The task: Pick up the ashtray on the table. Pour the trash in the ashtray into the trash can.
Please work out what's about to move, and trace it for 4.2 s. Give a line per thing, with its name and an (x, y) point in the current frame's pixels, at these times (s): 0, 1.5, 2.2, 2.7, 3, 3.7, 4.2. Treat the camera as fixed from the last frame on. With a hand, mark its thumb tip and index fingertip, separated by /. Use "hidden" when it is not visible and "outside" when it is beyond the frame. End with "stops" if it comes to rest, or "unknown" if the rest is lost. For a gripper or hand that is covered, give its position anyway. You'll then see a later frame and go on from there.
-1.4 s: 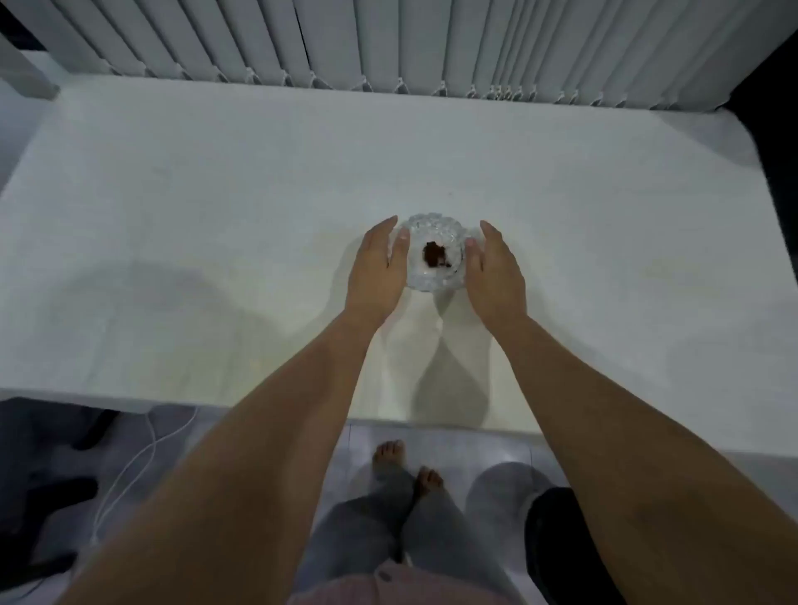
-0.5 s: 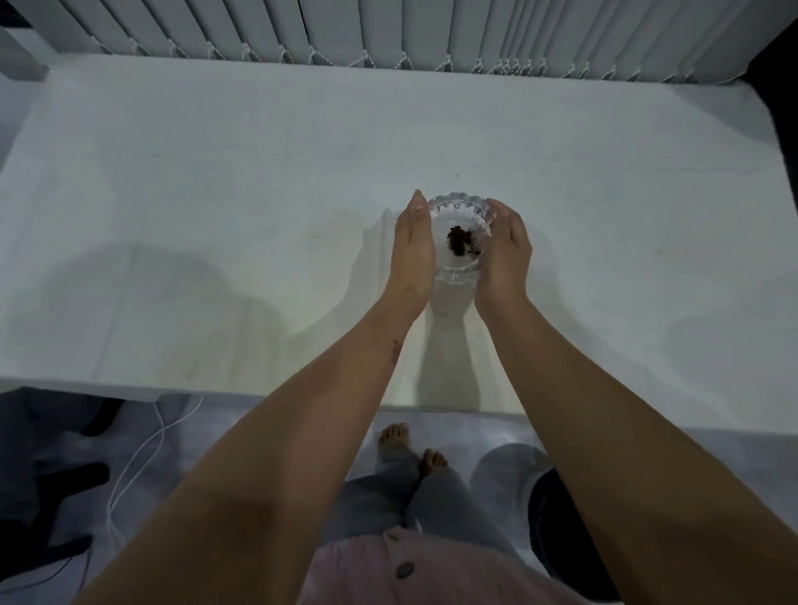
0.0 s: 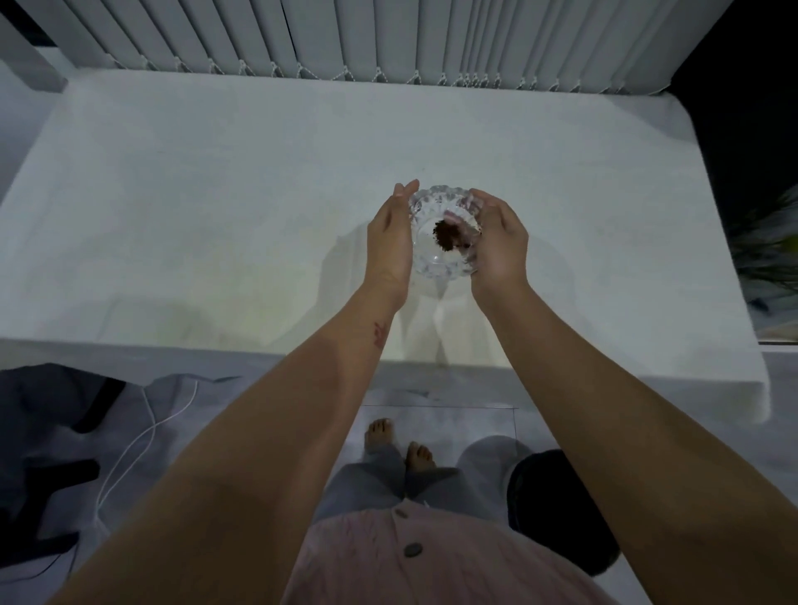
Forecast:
clear glass ashtray: (445, 232) (652, 573) (581, 512) (572, 499) (572, 502) stops
left hand: (407, 188)/(428, 186) (619, 534)/(622, 516) (541, 492)/(529, 467) (532, 483)/(531, 466) (528, 475)/(527, 458) (539, 473)/(541, 456) (535, 474)/(541, 458)
right hand: (487, 208)/(467, 197) (696, 554)/(676, 532) (610, 510)/(600, 495) (600, 501)/(593, 488) (600, 500)/(593, 487) stops

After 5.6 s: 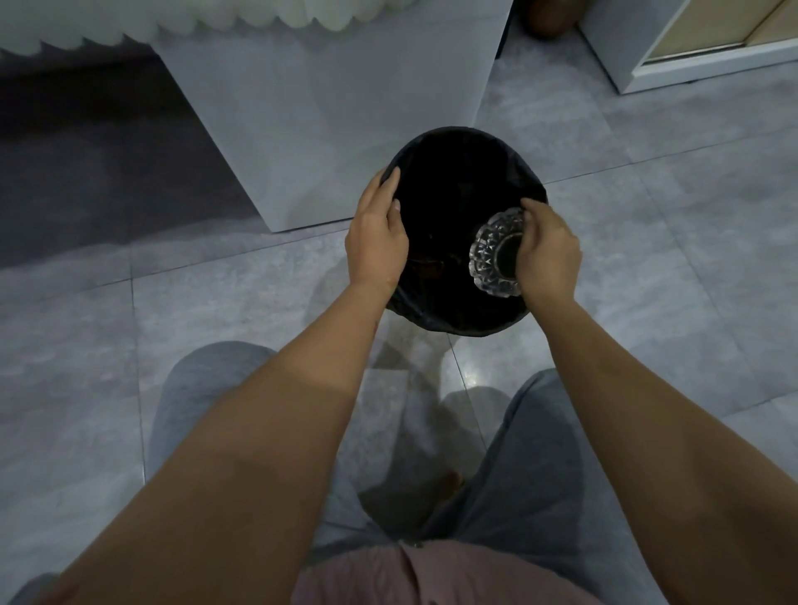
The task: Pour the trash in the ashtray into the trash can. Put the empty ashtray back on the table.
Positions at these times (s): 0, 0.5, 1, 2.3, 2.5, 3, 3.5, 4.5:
clear glass ashtray: (504, 252) (506, 255) (509, 262) (478, 246) (475, 250) (524, 132) hidden hidden
black round trash can: (464, 231) (466, 242) (480, 254) (475, 263) stops
left hand: (390, 203)/(391, 167) (376, 230)/(381, 199) (393, 239)/(394, 213) (439, 201)/(459, 201) (438, 202)/(464, 206) (452, 52)/(490, 65) unknown
right hand: (536, 217)/(528, 203) (547, 223)/(536, 210) (548, 225)/(538, 212) (523, 224)/(504, 212) (519, 229)/(503, 216) (596, 88)/(558, 79) unknown

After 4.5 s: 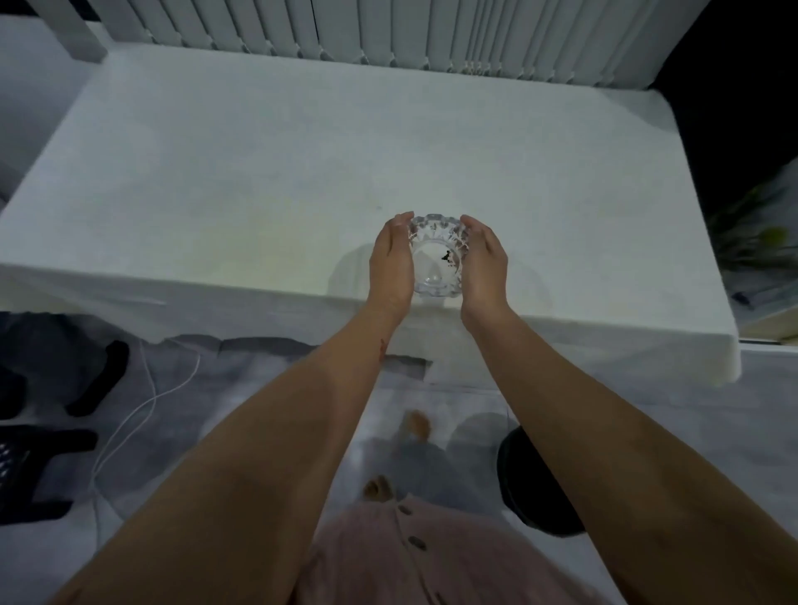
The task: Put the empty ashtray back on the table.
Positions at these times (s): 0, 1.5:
clear glass ashtray: (438, 256) (419, 172)
left hand: (401, 220)/(419, 217) (395, 149)/(390, 142)
right hand: (469, 231)/(453, 220) (441, 158)/(451, 146)

